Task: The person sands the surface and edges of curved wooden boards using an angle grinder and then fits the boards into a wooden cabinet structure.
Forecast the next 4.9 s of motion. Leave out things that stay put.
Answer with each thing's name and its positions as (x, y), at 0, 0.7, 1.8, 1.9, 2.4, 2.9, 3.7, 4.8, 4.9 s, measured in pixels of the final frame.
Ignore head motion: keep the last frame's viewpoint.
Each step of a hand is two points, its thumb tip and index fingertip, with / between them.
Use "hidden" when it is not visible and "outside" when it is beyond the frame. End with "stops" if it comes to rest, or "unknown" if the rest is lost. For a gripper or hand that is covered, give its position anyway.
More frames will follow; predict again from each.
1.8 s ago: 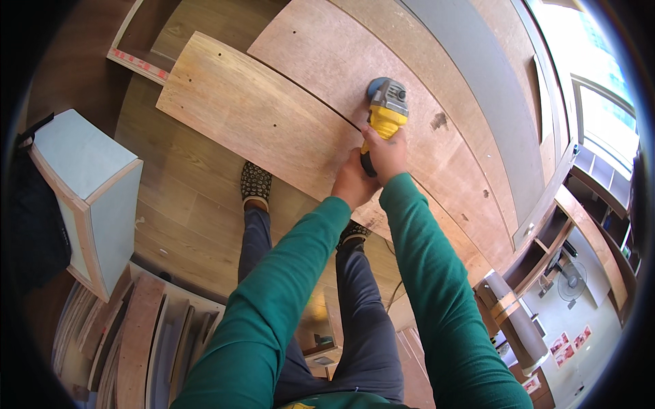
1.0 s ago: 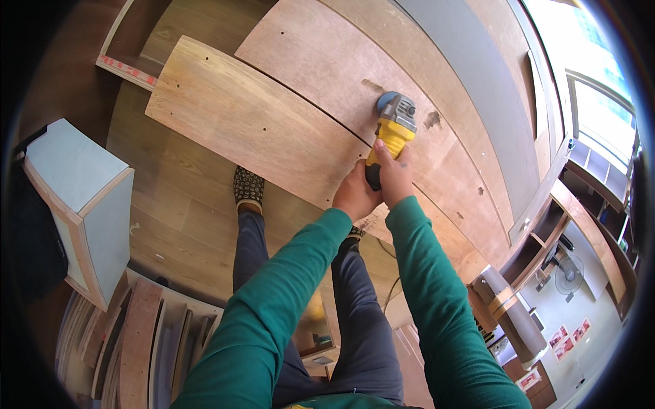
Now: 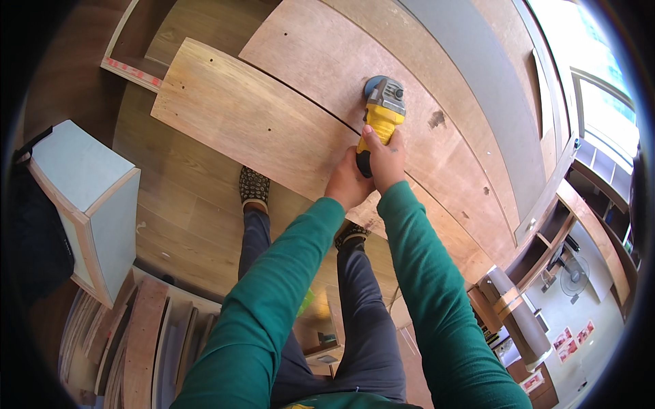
yellow angle grinder: (382, 118) (371, 80) (354, 51) (354, 48) (352, 45) (347, 92) (308, 102) (326, 110) (319, 108)
left hand: (383, 176)/(363, 153) (377, 140)/(354, 122) (364, 108)/(339, 95) (364, 106)/(340, 95) (365, 103)/(339, 92) (358, 154)/(335, 133) (330, 160)/(308, 142) (337, 166)/(314, 150) (332, 164)/(309, 147)
right hand: (367, 127)/(377, 127) (359, 90)/(367, 91) (340, 58)/(351, 62) (339, 58)/(350, 61) (340, 55)/(350, 59) (333, 104)/(340, 107) (295, 114)/(308, 113) (308, 119)/(318, 120) (301, 118)/(313, 119)

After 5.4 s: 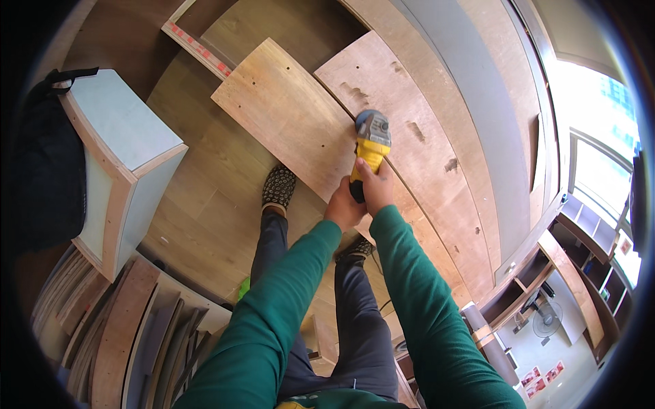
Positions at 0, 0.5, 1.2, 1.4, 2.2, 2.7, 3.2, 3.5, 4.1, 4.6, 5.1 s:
yellow angle grinder: (370, 152) (409, 228) (393, 268) (395, 274) (412, 318) (405, 366) (398, 356) (417, 347) (403, 360) (406, 363) (395, 370)
left hand: (374, 199)/(356, 181) (395, 270)/(384, 245) (377, 304)/(371, 279) (376, 307)/(373, 282) (384, 357)/(380, 356) outside/(422, 404) unknown
right hand: (361, 158)/(366, 157) (402, 223)/(403, 224) (390, 266)/(389, 266) (391, 275)/(392, 274) (412, 315)/(411, 314) (404, 363)/(405, 363) (390, 361)/(397, 353) (408, 353)/(416, 345) (391, 364)/(402, 356) (391, 373)/(402, 365) (380, 379)/(392, 371)

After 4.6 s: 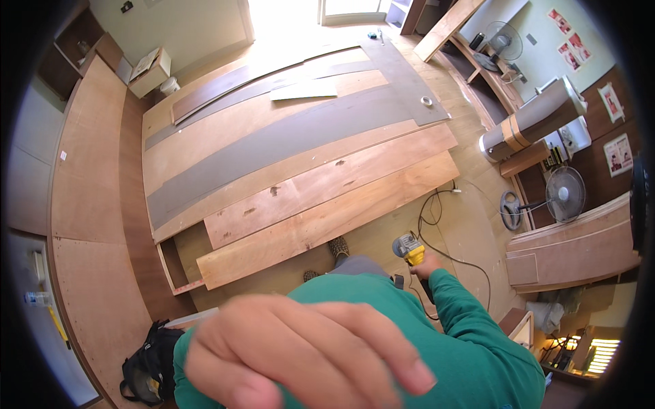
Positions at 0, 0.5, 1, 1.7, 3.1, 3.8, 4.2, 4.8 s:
yellow angle grinder: (416, 256) (427, 267) (461, 278) (476, 255) (499, 257) (498, 188) (475, 177) (443, 182)
left hand: (238, 381)/outside outside (216, 295)/(218, 293) (328, 307)/(324, 307) (346, 241)/(344, 248) (401, 265)/(399, 273) (415, 218)/(413, 223) (451, 234)/(444, 238)
right hand: (413, 273)/(422, 259) (424, 284)/(433, 269) (456, 294)/(462, 279) (474, 269)/(477, 259) (495, 265)/(499, 263) (500, 196)/(499, 186) (481, 181)/(475, 172) (449, 185)/(441, 179)

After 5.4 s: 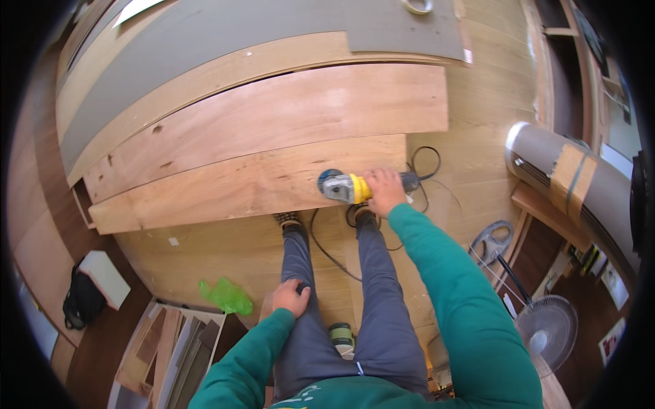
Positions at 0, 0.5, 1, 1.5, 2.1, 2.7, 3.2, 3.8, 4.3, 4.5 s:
yellow angle grinder: (361, 187) (363, 187) (372, 207) (427, 243) (425, 254) (436, 255) (444, 258) (443, 268) (437, 251) (399, 217)
left hand: (307, 289)/(299, 283) (314, 287)/(307, 281) (266, 214)/(277, 218) (260, 198)/(274, 197) (257, 207)/(268, 211) (305, 141)/(276, 125) (386, 150)/(383, 122) (410, 96)/(408, 70) (328, 142)/(317, 115) (307, 213)/(305, 206)
right hand: (371, 197)/(364, 175) (376, 197)/(371, 173) (383, 222)/(384, 204) (424, 256)/(428, 244) (417, 268)/(424, 255) (426, 269)/(430, 258) (431, 271)/(435, 261) (428, 280)/(433, 272) (422, 264)/(430, 253) (401, 236)/(406, 219)

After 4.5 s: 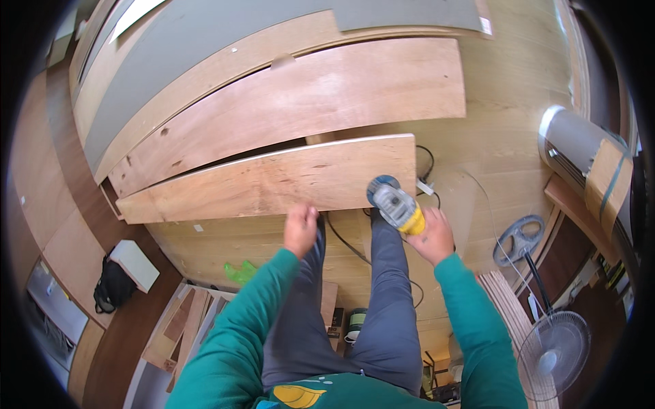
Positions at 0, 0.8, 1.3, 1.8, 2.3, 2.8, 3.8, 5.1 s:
yellow angle grinder: (408, 218) (344, 181) stops
pinkish plywood board: (256, 110) (256, 110) (256, 110) (259, 107) (262, 111) (237, 121) (206, 148) (223, 99)
left hand: (313, 207)/(311, 199) (346, 255)/(342, 253) (346, 254)/(343, 251) (351, 266)/(347, 265) (242, 175)/(266, 166) (212, 155)/(225, 142) (220, 128)/(226, 133) (274, 211)/(275, 206)
right hand: (412, 236)/(419, 217) (362, 194)/(358, 167) (445, 89)/(466, 87) (464, 79)/(466, 92) (515, 95)/(510, 96) (537, 96)/(523, 99) (424, 125)/(416, 81) (406, 41)/(400, 19)

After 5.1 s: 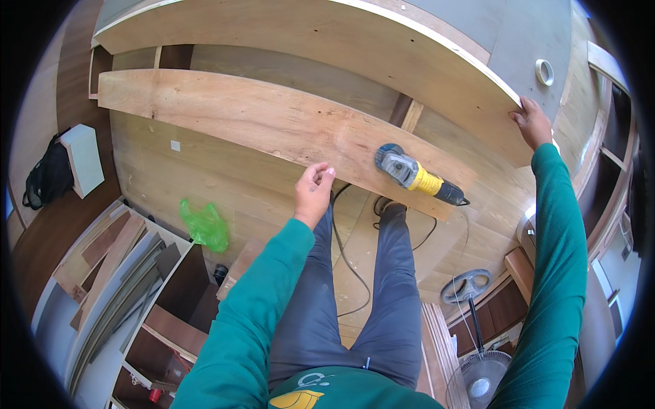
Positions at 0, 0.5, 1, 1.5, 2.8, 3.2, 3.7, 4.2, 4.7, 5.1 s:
pinkish plywood board: (327, 31) (337, 34) (341, 39) (342, 40) (295, 32) (291, 29) (299, 36) (306, 49) (292, 52) (309, 72)
left hand: (331, 169)/(328, 164) (327, 182)/(325, 178) (327, 186)/(326, 183) (328, 186)/(327, 182) (341, 183)/(337, 179) (340, 183)/(336, 180) (349, 143)/(343, 139) (335, 60)/(306, 73) (301, 41)/(286, 54) (292, 58)/(289, 64)
right hand: (515, 113)/(520, 97) (513, 111)/(519, 96) (512, 110)/(518, 96) (512, 111)/(518, 99) (522, 121)/(526, 103) (522, 122)/(527, 104) (514, 142)/(520, 126) (504, 159)/(511, 144) (497, 159)/(509, 145) (532, 189)/(515, 193)

